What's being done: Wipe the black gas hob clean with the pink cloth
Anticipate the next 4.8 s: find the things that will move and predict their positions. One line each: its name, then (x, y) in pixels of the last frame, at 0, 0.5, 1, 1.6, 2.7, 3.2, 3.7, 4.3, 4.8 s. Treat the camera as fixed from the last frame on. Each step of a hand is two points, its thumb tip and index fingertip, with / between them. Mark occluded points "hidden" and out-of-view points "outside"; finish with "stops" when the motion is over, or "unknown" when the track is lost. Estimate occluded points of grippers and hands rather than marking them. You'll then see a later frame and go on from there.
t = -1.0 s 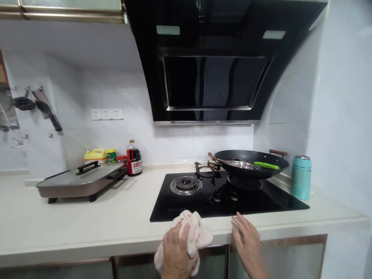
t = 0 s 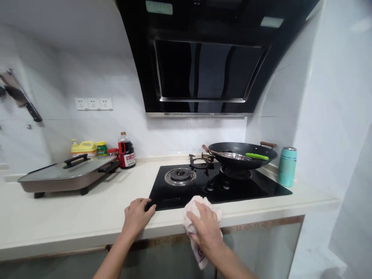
pink cloth: (201, 221) (277, 214) (224, 228) (254, 203) (229, 183) (220, 180) (208, 177) (184, 197) (225, 198)
right hand: (194, 234)/(188, 216) (277, 220)/(267, 197) (216, 223)/(214, 209) (251, 195)/(250, 186) (227, 181)/(220, 175) (218, 181)/(219, 175) (203, 178)/(206, 174) (175, 206)/(178, 200) (229, 204)/(232, 207)

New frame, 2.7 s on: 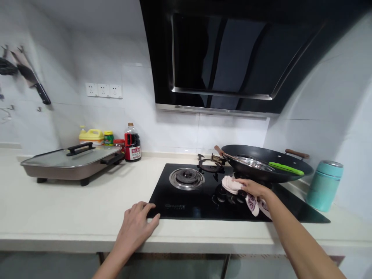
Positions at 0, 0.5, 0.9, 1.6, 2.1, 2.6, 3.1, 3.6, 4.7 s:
pink cloth: (243, 192) (232, 187) (218, 180) (190, 203) (239, 212) (260, 199) (237, 188) (226, 186) (222, 186)
right hand: (242, 190)/(232, 181) (230, 188)/(231, 180) (212, 181)/(215, 176) (178, 213)/(183, 205) (245, 221)/(248, 226) (251, 191)/(249, 190) (232, 186)/(232, 186) (230, 193)/(221, 186) (227, 189)/(225, 187)

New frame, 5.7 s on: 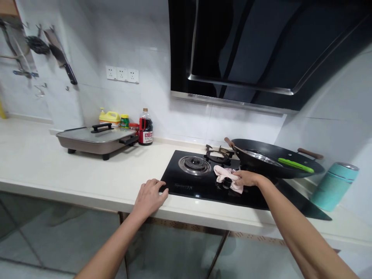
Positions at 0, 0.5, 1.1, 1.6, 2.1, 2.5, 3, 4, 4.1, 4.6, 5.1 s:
pink cloth: (228, 177) (227, 176) (205, 178) (240, 198) (256, 191) (260, 199) (293, 203) (254, 211) (274, 214) (310, 233) (210, 215)
right hand: (235, 184)/(232, 181) (233, 184)/(230, 175) (198, 184)/(204, 175) (246, 203)/(245, 198) (256, 187)/(253, 180) (259, 192)/(253, 188) (292, 199)/(294, 199) (257, 211)/(254, 206) (281, 212)/(279, 209) (296, 232)/(311, 231) (201, 230)/(203, 216)

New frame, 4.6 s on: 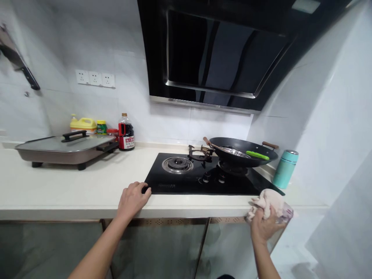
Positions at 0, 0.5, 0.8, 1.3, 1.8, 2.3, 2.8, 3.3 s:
pink cloth: (269, 207) (192, 207) (184, 233) (228, 204) (158, 208) (171, 207) (216, 208) (178, 210)
left hand: (148, 188)/(146, 187) (147, 189)/(146, 187) (146, 190)/(147, 188) (147, 190)/(147, 188) (147, 185)/(149, 180) (179, 224)/(176, 192) (224, 219)/(224, 202) (179, 220)/(177, 206)
right hand: (259, 208)/(270, 206) (184, 222)/(185, 210) (187, 221)/(186, 210) (225, 190)/(224, 190) (155, 193)/(156, 190) (212, 184)/(208, 183) (228, 190)/(225, 190) (224, 192)/(224, 192)

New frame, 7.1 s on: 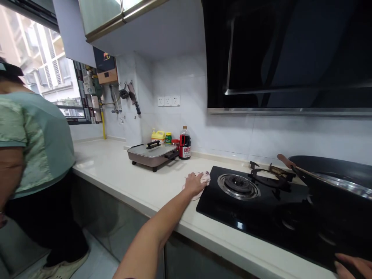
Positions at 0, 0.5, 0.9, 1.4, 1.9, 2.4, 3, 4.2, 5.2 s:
pink cloth: (198, 184) (186, 216) (201, 206) (212, 184) (242, 209) (257, 203) (291, 203) (256, 222) (268, 234)
left hand: (206, 182)/(202, 175) (189, 216)/(192, 200) (207, 204)/(205, 190) (220, 183)/(214, 176) (263, 225)/(258, 207) (276, 209)/(271, 196) (312, 215)/(307, 202) (265, 243)/(265, 222) (302, 265)/(289, 233)

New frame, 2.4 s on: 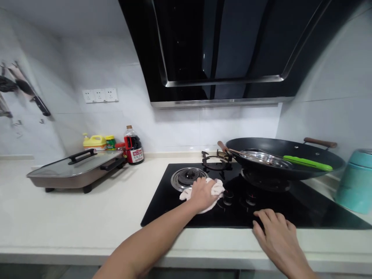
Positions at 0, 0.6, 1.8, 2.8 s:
pink cloth: (206, 194) (231, 184) (203, 216) (212, 224)
left hand: (219, 195)/(216, 183) (243, 189)/(240, 179) (210, 235)/(210, 212) (236, 241)/(227, 215)

